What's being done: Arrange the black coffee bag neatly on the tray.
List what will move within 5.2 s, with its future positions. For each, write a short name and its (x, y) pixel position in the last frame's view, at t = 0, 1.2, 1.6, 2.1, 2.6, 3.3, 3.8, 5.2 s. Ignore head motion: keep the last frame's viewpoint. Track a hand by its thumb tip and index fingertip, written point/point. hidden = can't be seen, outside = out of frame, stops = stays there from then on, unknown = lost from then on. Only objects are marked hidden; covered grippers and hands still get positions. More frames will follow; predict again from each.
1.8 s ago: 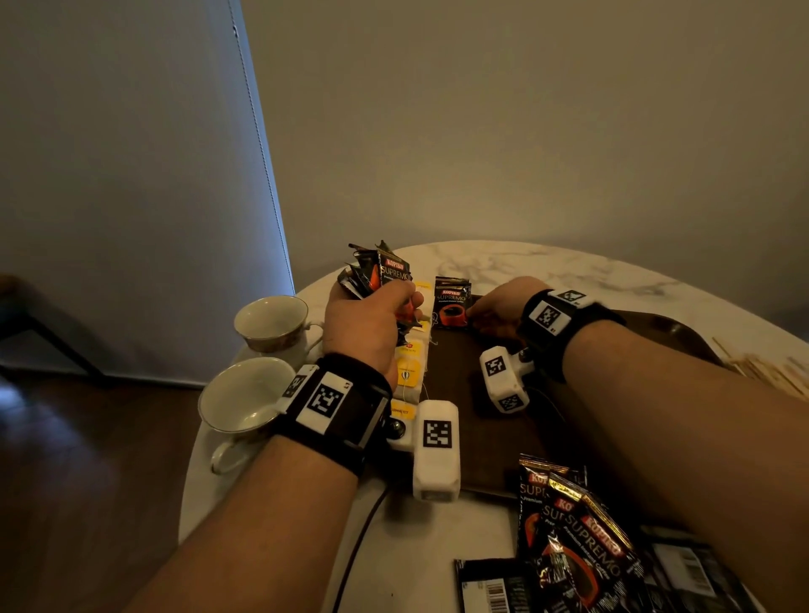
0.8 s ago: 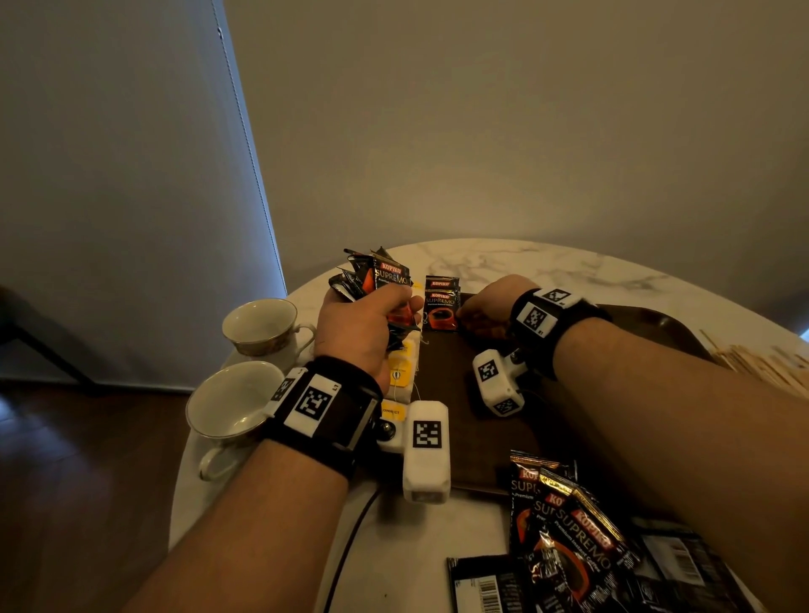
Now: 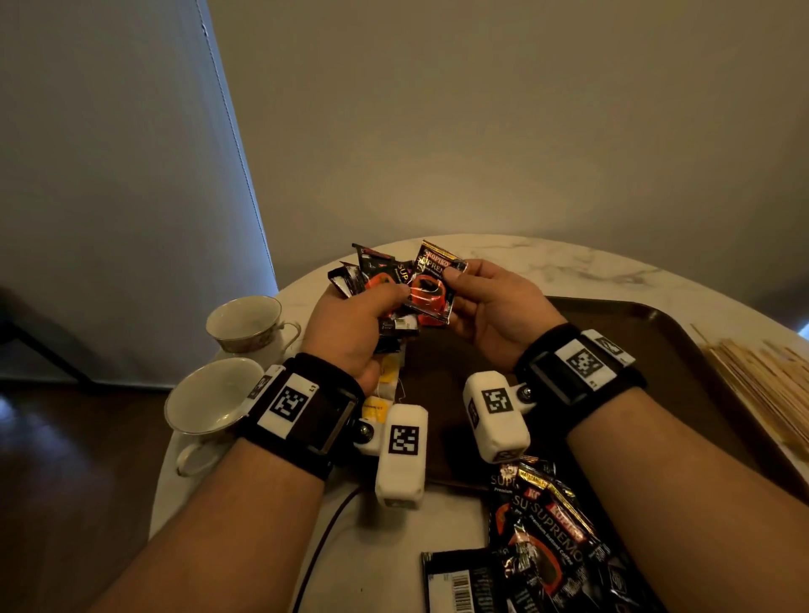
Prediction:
bunch of black coffee sachets: (373, 278) (363, 280) (358, 274) (356, 272) (363, 274) (394, 284) (398, 289) (351, 276)
black coffee sachet: (432, 279) (422, 274) (445, 303) (428, 314) (428, 315) hidden hidden hidden
black coffee sachet: hidden hidden hidden hidden hidden (443, 288) (450, 306) (431, 322)
left hand: (404, 287)/(396, 283) (404, 299)/(389, 292) (401, 285)/(372, 274) (393, 289)/(370, 273) (405, 292)/(383, 282) (433, 302)/(427, 284) (440, 323)/(431, 289) (384, 282)/(375, 277)
right hand: (445, 273)/(447, 270) (436, 299)/(438, 291) (463, 315)/(462, 309) (442, 319)/(452, 321) (441, 287)/(449, 305) (462, 271)/(456, 265) (457, 269)/(445, 273) (446, 327)/(452, 327)

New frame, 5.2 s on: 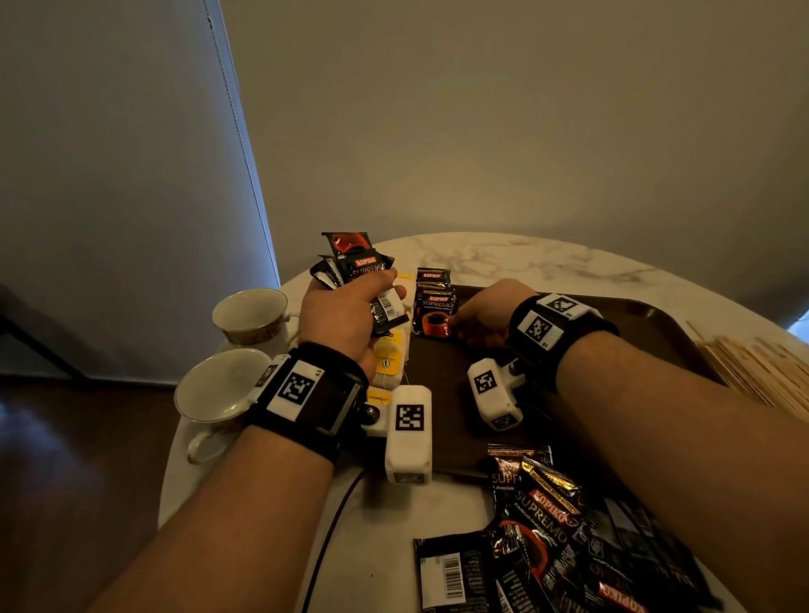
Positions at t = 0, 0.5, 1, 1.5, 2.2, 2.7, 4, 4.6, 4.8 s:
bunch of black coffee sachets: (358, 269) (356, 268) (363, 273) (368, 275) (395, 274) (385, 274) (367, 269) stops
black coffee sachet: hidden hidden hidden hidden (444, 294) (445, 290) (464, 272) (436, 327) (430, 328)
left hand: (390, 275)/(381, 271) (392, 274)/(383, 272) (395, 278)/(386, 273) (402, 281)/(391, 277) (424, 297)/(413, 282) (427, 294)/(422, 287) (401, 295)/(396, 284) (394, 289)/(391, 280) (395, 290)/(389, 280)
right hand: (449, 322)/(455, 322) (442, 320)/(453, 322) (462, 317)/(460, 314) (461, 295)/(456, 292) (442, 295)/(459, 298) (434, 315)/(441, 260) (477, 285)/(478, 276) (457, 328)/(462, 328) (450, 328)/(460, 327)

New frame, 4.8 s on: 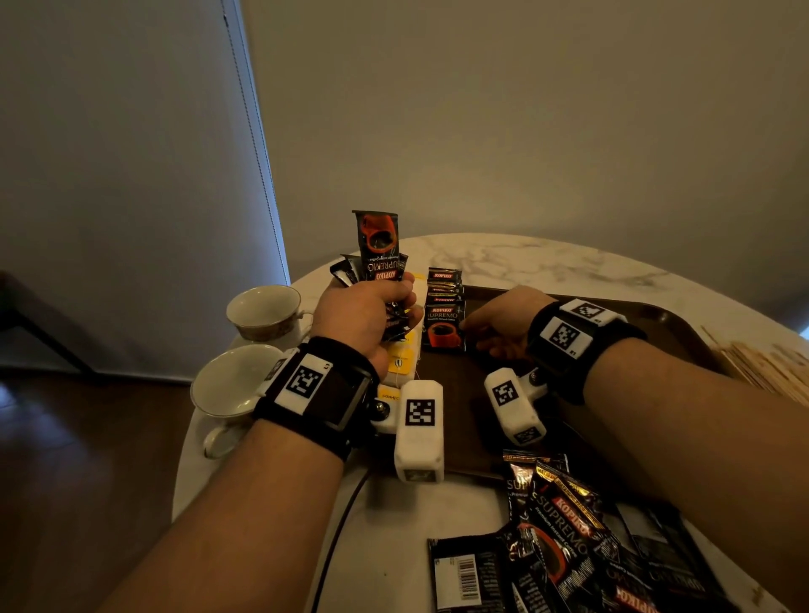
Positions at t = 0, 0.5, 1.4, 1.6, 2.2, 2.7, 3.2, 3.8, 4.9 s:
bunch of black coffee sachets: (377, 263) (385, 265) (397, 265) (404, 268) (407, 275) (366, 259) (368, 261) (411, 288) (394, 280)
black coffee sachet: hidden hidden (462, 298) (466, 291) (462, 316) (468, 326) (443, 336) stops
left hand: (409, 289)/(403, 278) (416, 295)/(411, 283) (434, 269)/(424, 276) (447, 283)/(433, 280) (445, 302)/(424, 285) (383, 263)/(391, 267) (383, 266)/(385, 268) (438, 293)/(436, 296) (436, 283)/(425, 281)
right hand: (463, 328)/(472, 327) (460, 314)/(468, 322) (468, 330)/(460, 305) (465, 316)/(456, 302) (475, 293)/(467, 301) (486, 330)/(484, 321) (463, 337)/(464, 334) (476, 284)/(472, 297) (488, 306)/(471, 296)

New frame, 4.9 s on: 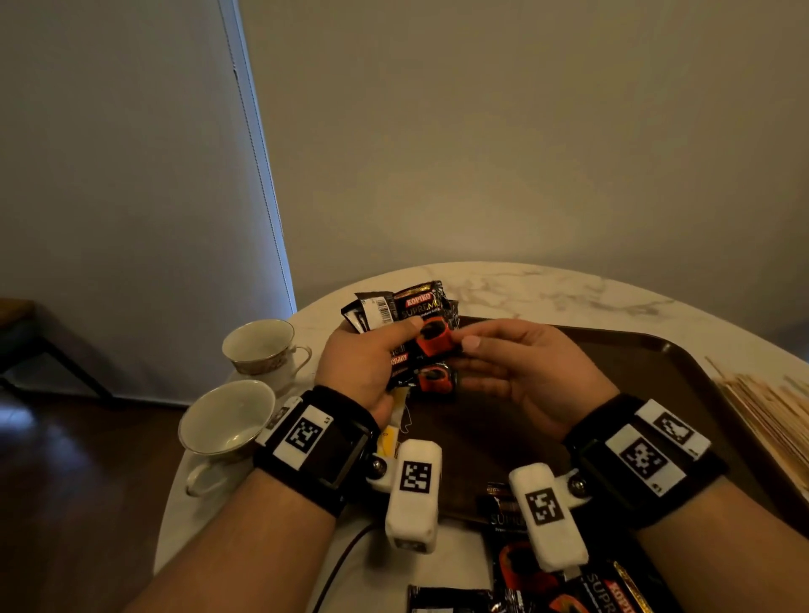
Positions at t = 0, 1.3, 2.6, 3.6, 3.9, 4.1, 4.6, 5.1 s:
bunch of black coffee sachets: (382, 316) (365, 315) (417, 337) (374, 318) (393, 319) (382, 316) (396, 325) (348, 304)
black coffee sachet: (429, 321) (435, 376) (433, 393) (433, 393) (433, 393) (433, 393) (433, 393) hidden
black coffee sachet: hidden hidden hidden (456, 341) (455, 351) (444, 347) (457, 339) (440, 401)
left hand: (421, 319)/(413, 316) (383, 307)/(384, 307) (445, 335)/(442, 329) (405, 303)/(406, 320) (435, 344)/(430, 313) (431, 340)/(424, 307) (443, 364)/(439, 331) (381, 313)/(375, 295)
right hand: (471, 343)/(456, 332) (460, 381)/(455, 377) (453, 339)/(449, 338) (472, 349)/(464, 335) (476, 335)/(469, 330) (485, 337)/(479, 326) (487, 316)/(487, 307) (465, 390)/(462, 383)

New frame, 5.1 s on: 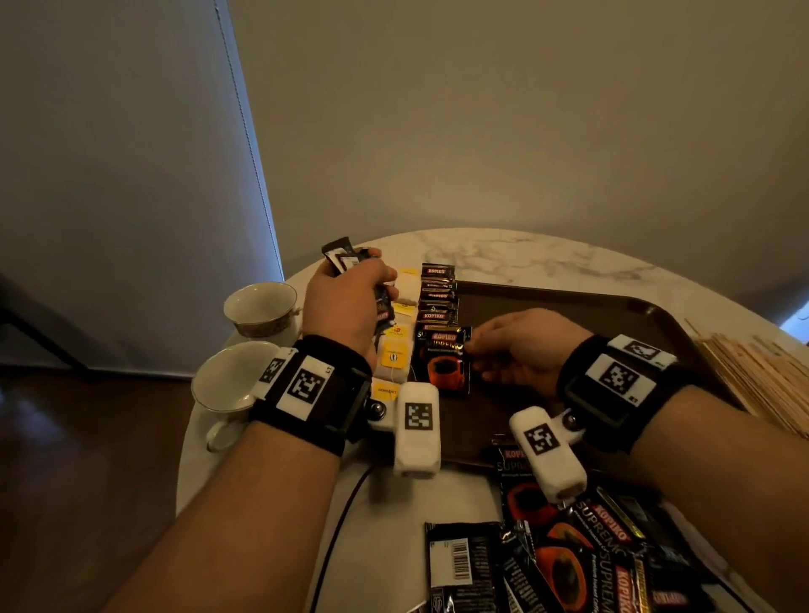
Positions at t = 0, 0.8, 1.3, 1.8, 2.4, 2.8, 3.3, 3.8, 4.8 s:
bunch of black coffee sachets: (355, 265) (350, 263) (350, 264) (371, 289) (415, 302) (402, 327) (408, 294) (379, 282) (355, 279)
black coffee sachet: hidden hidden hidden hidden hidden (433, 319) (475, 322) (451, 325) (432, 377)
left hand: (389, 274)/(382, 256) (383, 269)/(376, 252) (383, 270)/(378, 259) (386, 276)/(388, 264) (436, 294)/(437, 286) (430, 296)/(432, 297) (461, 326)/(449, 291) (427, 300)/(416, 279) (380, 288)/(385, 270)
right hand: (469, 350)/(465, 344) (456, 349)/(459, 345) (466, 342)/(462, 341) (471, 314)/(463, 302) (485, 318)/(483, 302) (463, 316)/(456, 300) (497, 273)/(483, 291) (479, 323)/(479, 319) (460, 372)/(455, 367)

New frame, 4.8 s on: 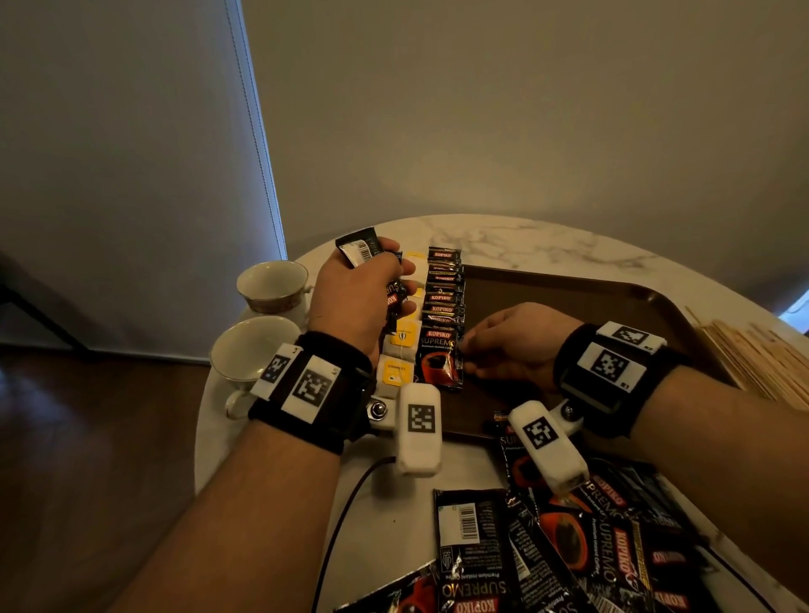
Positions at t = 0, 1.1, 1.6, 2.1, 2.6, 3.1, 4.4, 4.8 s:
bunch of black coffee sachets: (368, 257) (413, 295) (414, 286) hidden hidden hidden hidden hidden
black coffee sachet: hidden (453, 316) (477, 298) (465, 322) (443, 371) (440, 374) (445, 375) hidden
black coffee sachet: hidden hidden hidden (395, 283) (364, 270) (367, 272) (460, 295) (445, 373)
left hand: (392, 267)/(397, 249) (437, 287)/(434, 277) (459, 290)/(446, 270) (438, 279)/(423, 260) (372, 281)/(368, 253) (375, 282)/(377, 258) (442, 281)/(446, 285) (398, 296)/(389, 293)
right hand: (466, 351)/(462, 347) (489, 318)/(470, 301) (500, 280)/(502, 279) (496, 303)/(493, 296) (464, 346)/(458, 339) (455, 350)/(458, 344) (488, 262)/(487, 260) (476, 337)/(468, 331)

